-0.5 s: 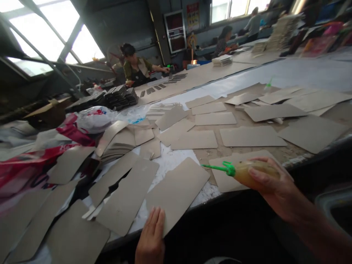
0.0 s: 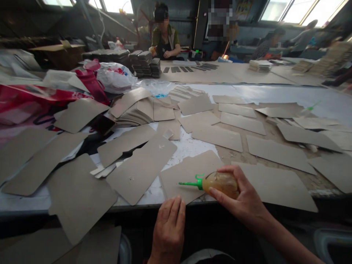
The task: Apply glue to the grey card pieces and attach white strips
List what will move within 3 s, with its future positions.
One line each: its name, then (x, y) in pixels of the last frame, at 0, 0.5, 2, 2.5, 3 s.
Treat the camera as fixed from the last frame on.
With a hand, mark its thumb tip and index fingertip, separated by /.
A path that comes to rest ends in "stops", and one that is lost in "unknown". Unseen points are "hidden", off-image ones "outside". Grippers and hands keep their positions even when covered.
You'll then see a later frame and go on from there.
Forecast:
glue bottle with green nozzle: (218, 185) (210, 185) (253, 171) (244, 165) (240, 168)
right hand: (212, 187)/(218, 174) (206, 188)/(209, 177) (246, 173)/(255, 165) (239, 166)/(246, 159) (231, 170)/(239, 160)

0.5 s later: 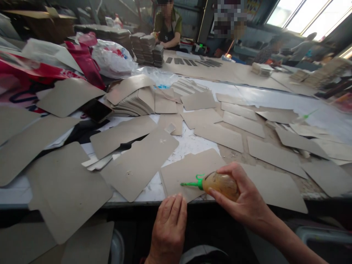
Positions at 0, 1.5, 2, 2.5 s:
glue bottle with green nozzle: (218, 185) (260, 173) (251, 166) (250, 170)
right hand: (213, 188)/(217, 177) (252, 174)/(262, 167) (245, 167)/(253, 160) (240, 171)/(249, 161)

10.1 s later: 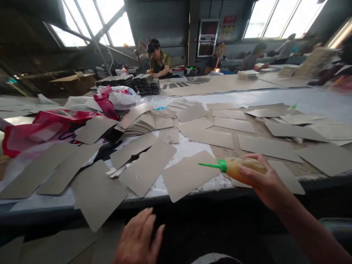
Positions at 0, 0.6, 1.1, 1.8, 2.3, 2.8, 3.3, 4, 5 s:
glue bottle with green nozzle: (242, 169) (205, 165) (201, 168) (197, 168) (243, 159) (235, 156) (231, 155) (235, 155) (193, 166)
grey tabbed card piece: (190, 175) (186, 168) (184, 168) (184, 168) (190, 166) (190, 169) (189, 169) (191, 173) (185, 178)
left hand: (162, 225)/(161, 210) (180, 198)/(185, 188) (181, 197)/(185, 187) (182, 197)/(185, 188) (188, 195)/(190, 189) (205, 191)/(200, 175) (203, 191)/(200, 176) (198, 193)/(200, 181) (197, 197)/(203, 186)
right hand: (238, 166)/(244, 161) (199, 167)/(205, 158) (198, 171)/(200, 162) (193, 172)/(196, 162) (235, 158)/(245, 153) (231, 157)/(235, 150) (227, 157)/(231, 149) (233, 157)/(236, 150) (192, 169)/(191, 160)

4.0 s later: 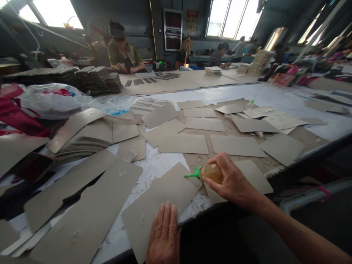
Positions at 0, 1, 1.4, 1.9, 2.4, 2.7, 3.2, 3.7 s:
glue bottle with green nozzle: (210, 173) (156, 208) (159, 203) (182, 186) (164, 202) (178, 190) (200, 172) (191, 183)
grey tabbed card piece: (161, 205) (152, 219) (151, 219) (157, 213) (153, 216) (156, 212) (162, 205) (161, 208)
left hand: (173, 225)/(174, 210) (172, 239)/(177, 218) (174, 237)/(178, 218) (172, 237)/(178, 215) (172, 238)/(178, 218) (173, 236)/(178, 216) (173, 230)/(179, 214) (173, 231)/(179, 215)
right hand: (208, 175)/(210, 167) (157, 212)/(153, 200) (160, 204)/(156, 197) (181, 187)/(180, 180) (166, 202)/(160, 197) (179, 190)/(175, 184) (200, 173)/(200, 167) (190, 184)/(189, 177)

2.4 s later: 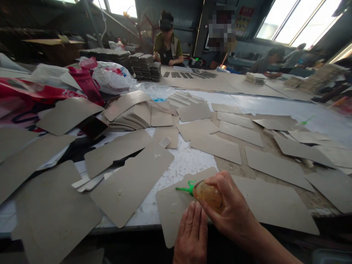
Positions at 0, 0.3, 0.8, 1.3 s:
glue bottle with green nozzle: (207, 195) (221, 189) (243, 180) (233, 187)
grey tabbed card piece: (185, 203) (187, 201) (191, 198) (190, 199)
right hand: (207, 196)/(206, 189) (220, 190)/(220, 183) (242, 181)/(246, 175) (230, 188)/(233, 180)

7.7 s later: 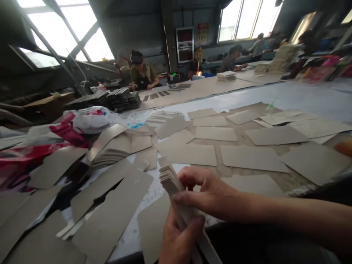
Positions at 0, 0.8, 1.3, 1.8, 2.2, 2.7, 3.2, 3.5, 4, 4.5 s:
grey tabbed card piece: (157, 224) (157, 224) (157, 224) (157, 224) (153, 225) (152, 221) (154, 222) (154, 220) (154, 220) (156, 214)
bundle of white strips: (184, 209) outside outside outside (145, 260) (148, 254) (150, 252) (150, 251) (150, 250) (151, 243)
single white strip: hidden hidden (174, 263) (164, 214) (158, 209) (161, 204) (161, 203) (162, 204) (163, 204) (164, 200)
right hand: (174, 194)/(176, 193) outside outside (167, 215)/(175, 222) (147, 210)/(155, 211) (152, 207)/(159, 208) (151, 207)/(158, 208) (151, 207)/(157, 208) (153, 207)/(156, 210) (157, 200)/(164, 199)

